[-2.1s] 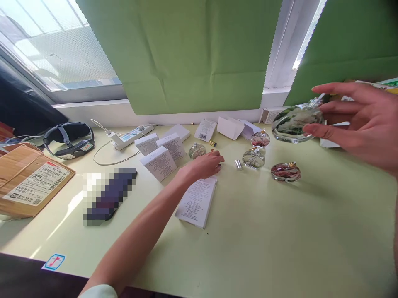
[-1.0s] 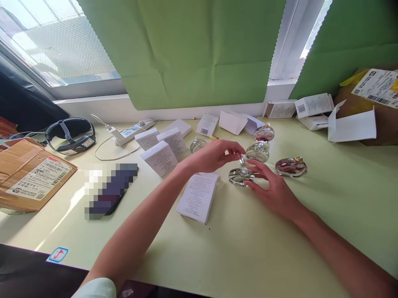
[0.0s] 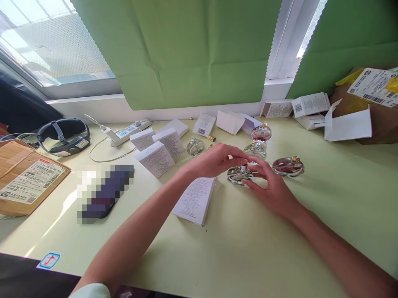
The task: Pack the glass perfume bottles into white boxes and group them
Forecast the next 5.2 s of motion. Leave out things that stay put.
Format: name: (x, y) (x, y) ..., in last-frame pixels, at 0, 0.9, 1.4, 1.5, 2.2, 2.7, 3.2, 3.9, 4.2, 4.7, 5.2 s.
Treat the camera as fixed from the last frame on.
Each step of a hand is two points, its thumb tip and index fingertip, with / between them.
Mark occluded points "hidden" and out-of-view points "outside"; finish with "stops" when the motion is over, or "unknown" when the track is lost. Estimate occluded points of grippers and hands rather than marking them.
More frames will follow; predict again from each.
silver perfume cap: (244, 167) (241, 162) (239, 160) (239, 159) (225, 161) (246, 160) (242, 168) stops
left hand: (247, 161)/(251, 164) (247, 163)/(248, 157) (247, 161)/(248, 156) (239, 155)/(245, 152) (227, 164)/(231, 163) (247, 163)/(256, 156) (251, 156)/(252, 157) (244, 158)/(249, 160) (244, 160)/(246, 168) (244, 163)/(247, 170) (233, 162)/(237, 161)
right hand: (245, 180)/(246, 159) (245, 181)/(251, 154) (245, 180)/(251, 153) (246, 180)/(253, 153) (245, 182)/(250, 155) (245, 181)/(249, 155) (245, 181)/(249, 154) (248, 184)/(243, 162) (248, 183)/(244, 162) (247, 184)/(243, 166) (247, 185)/(243, 167)

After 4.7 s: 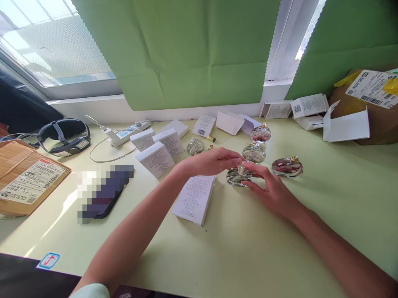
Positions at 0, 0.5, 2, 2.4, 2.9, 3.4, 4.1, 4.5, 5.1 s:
clear oval glass perfume bottle: (238, 176) (238, 176) (233, 134) (231, 143) (228, 149) (225, 151) (226, 152) hidden hidden
silver perfume cap: (241, 169) (241, 168) (242, 111) (233, 122) (224, 138) (220, 142) (220, 148) hidden hidden
white perfume box with printed text: (194, 199) (194, 199) (225, 162) (227, 164) (227, 164) (225, 164) (223, 164) stops
left hand: (244, 163)/(247, 171) (233, 162)/(236, 162) (215, 147)/(218, 151) (218, 147)/(221, 154) (218, 145)/(227, 149) (219, 141)/(223, 150) (218, 150)/(222, 149) (222, 155)/(221, 156) (216, 148)/(221, 134)
right hand: (247, 184)/(243, 166) (246, 185)/(242, 167) (243, 137)/(240, 125) (239, 143)/(235, 133) (237, 149)/(232, 142) (230, 152)/(224, 145) (230, 156)/(222, 146) (231, 158)/(226, 139) (241, 145)/(234, 131)

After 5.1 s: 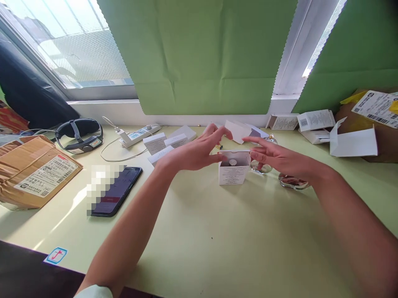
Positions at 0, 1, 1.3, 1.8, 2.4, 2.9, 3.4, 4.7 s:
left hand: (228, 155)/(233, 142) (234, 154)/(225, 165) (235, 153)/(227, 165) (230, 163)/(229, 165) (227, 162)/(230, 163) (224, 162)/(233, 160) (226, 165)/(234, 159) (229, 165)/(234, 160)
right hand: (252, 154)/(244, 140) (249, 164)/(235, 155) (247, 167)/(235, 160) (242, 158)/(233, 155) (241, 168)/(232, 153) (240, 160)/(234, 158) stops

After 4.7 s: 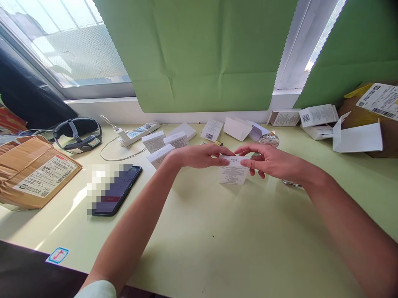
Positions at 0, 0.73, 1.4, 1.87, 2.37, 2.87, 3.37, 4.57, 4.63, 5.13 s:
white perfume box with printed text: (234, 171) (232, 172) (233, 171) (233, 172) (232, 172) (235, 170) (172, 168) (154, 174) stops
white perfume box with flower picture: (212, 130) (212, 130) (212, 130) (212, 130) (212, 130) (212, 130) (212, 130) (214, 130) (215, 130) (224, 112)
left hand: (229, 163)/(235, 158) (235, 163)/(238, 161) (236, 159)/(237, 164) (236, 161)/(238, 163) (237, 161)/(240, 160) (232, 168)/(237, 155) (173, 164)/(178, 152) (225, 134)/(221, 118) (223, 136)/(216, 120) (223, 108)/(214, 103)
right hand: (240, 161)/(234, 156) (239, 160)/(235, 155) (238, 160)/(236, 155) (238, 159)/(237, 153) (240, 157)/(239, 149) (344, 104)/(341, 102) (361, 116)/(360, 112) (383, 111)/(387, 104) (381, 111)/(385, 103) unknown

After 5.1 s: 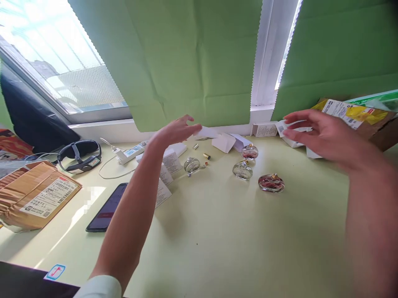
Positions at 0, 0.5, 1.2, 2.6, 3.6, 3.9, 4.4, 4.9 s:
white perfume box with flower picture: (204, 132) (216, 171) (222, 158) (228, 149) (228, 152) (224, 160) (208, 192) (207, 202)
left hand: (201, 130)/(196, 125) (205, 146)/(213, 156) (213, 171)/(222, 158) (216, 166)/(224, 138) (229, 181)/(233, 146) (221, 187)/(223, 136) (207, 172)/(212, 146) (220, 188)/(219, 170)

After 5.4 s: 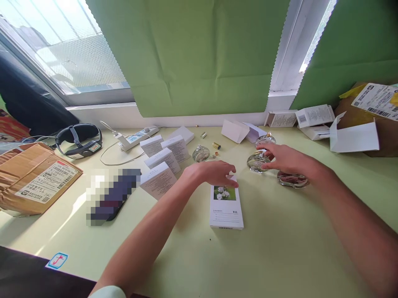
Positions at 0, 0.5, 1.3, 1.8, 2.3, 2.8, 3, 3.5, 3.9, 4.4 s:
clear oval glass perfume bottle: (258, 162) (250, 168) (245, 171) stops
small gold spray nozzle: (217, 154) (217, 155) (243, 154) (245, 161) (246, 160) (246, 159) (246, 160) (246, 159) (246, 158) hidden
left hand: (239, 184)/(234, 172) (215, 161)/(217, 159) (240, 157)/(244, 158) (249, 163)/(251, 161) (251, 158)/(249, 157) (252, 157)/(247, 153) (251, 157)/(247, 153) (251, 158)/(246, 155) (252, 158)/(247, 155) (221, 152)/(220, 153)
right hand: (261, 165)/(256, 148) (254, 170)/(247, 153) (248, 173)/(241, 153) (246, 174)/(238, 159) (246, 173)/(239, 159) (246, 173)/(239, 158) (246, 173)/(239, 157) (245, 174)/(240, 160) (245, 173)/(241, 160) (246, 173)/(240, 153)

